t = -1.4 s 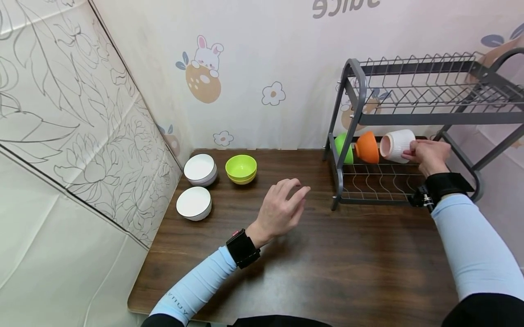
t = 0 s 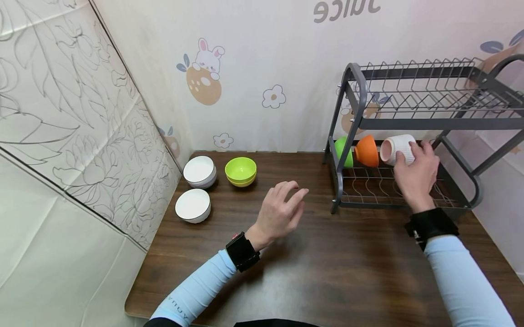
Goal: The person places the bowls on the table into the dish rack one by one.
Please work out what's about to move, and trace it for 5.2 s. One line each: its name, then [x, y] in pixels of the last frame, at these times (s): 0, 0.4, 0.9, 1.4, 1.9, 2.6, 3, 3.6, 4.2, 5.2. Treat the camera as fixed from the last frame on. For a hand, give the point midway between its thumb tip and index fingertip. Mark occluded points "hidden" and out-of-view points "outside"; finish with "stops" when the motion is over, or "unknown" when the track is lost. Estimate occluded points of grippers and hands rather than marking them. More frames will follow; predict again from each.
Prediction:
white diamond-textured bowl: [193, 206] [193, 206] [193, 206] [193, 201] [194, 202] [226, 189] [261, 190] [289, 191] [296, 193] [319, 188]
left hand: [314, 198] [301, 194] [231, 195] [215, 210] [214, 212] [238, 206] [267, 208] [294, 213] [299, 212] [304, 202]
right hand: [417, 147] [395, 164] [385, 181] [378, 186] [378, 188] [351, 191] [315, 202] [308, 215] [314, 215] [334, 209]

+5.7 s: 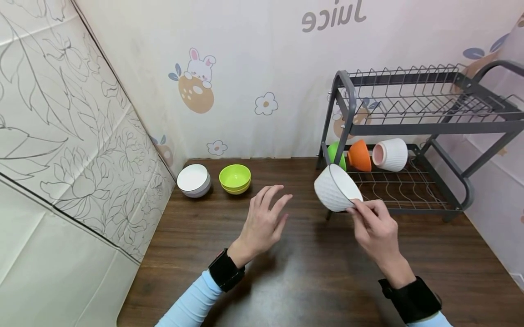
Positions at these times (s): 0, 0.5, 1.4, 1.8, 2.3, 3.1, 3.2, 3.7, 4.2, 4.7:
white diamond-textured bowl: [337, 188] [389, 168] [431, 149] [423, 154] [416, 154] [418, 153] stops
right hand: [361, 207] [415, 183] [454, 147] [444, 156] [436, 157] [441, 152] [443, 152] [441, 151] [444, 150] [434, 147]

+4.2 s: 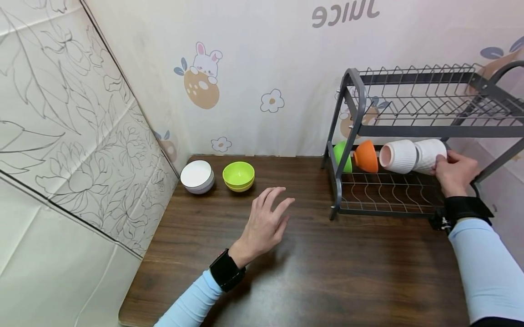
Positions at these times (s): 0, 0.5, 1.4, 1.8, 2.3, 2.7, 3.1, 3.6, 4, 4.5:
smooth white bowl with dark rim: [196, 174] [196, 174] [196, 174] [197, 172] [198, 172] [198, 172] [198, 171] [210, 164] [232, 168] [259, 178]
left hand: [300, 211] [300, 211] [273, 202] [222, 182] [211, 183] [211, 183] [209, 183] [220, 178] [243, 184] [265, 195]
right hand: [455, 153] [446, 150] [367, 196] [360, 201] [359, 203] [360, 204] [360, 206] [355, 207] [351, 204] [339, 202]

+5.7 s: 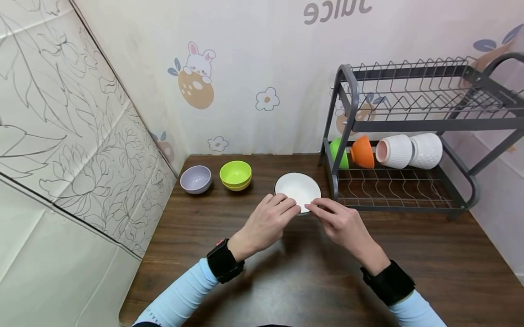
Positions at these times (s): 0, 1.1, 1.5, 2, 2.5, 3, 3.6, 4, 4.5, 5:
smooth white bowl with dark rim: [298, 193] [330, 182] [350, 175] [363, 170] [353, 174] [350, 178] stops
right hand: [319, 212] [349, 205] [372, 196] [386, 180] [376, 171] [371, 171] [367, 170] [364, 171] stops

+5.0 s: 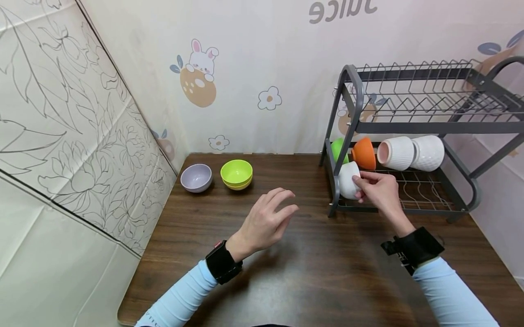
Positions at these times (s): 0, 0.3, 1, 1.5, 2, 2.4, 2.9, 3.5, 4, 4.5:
lime green bowl: [237, 173] [237, 173] [237, 173] [237, 173] [237, 171] [238, 171] [236, 168] [255, 173] [280, 184] [292, 189]
left hand: [302, 213] [302, 213] [296, 208] [253, 184] [247, 183] [246, 183] [246, 180] [262, 186] [284, 200] [295, 207]
right hand: [366, 175] [367, 175] [357, 189] [350, 197] [349, 200] [349, 200] [348, 202] [336, 207] [322, 208] [318, 212]

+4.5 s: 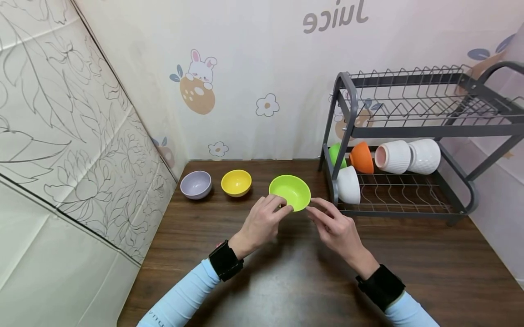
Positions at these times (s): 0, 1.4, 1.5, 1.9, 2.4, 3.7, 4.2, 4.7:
lime green bowl: [290, 193] [322, 192] [328, 188] [352, 182] [375, 173] [375, 185] stops
right hand: [317, 215] [339, 214] [347, 210] [371, 204] [399, 190] stops

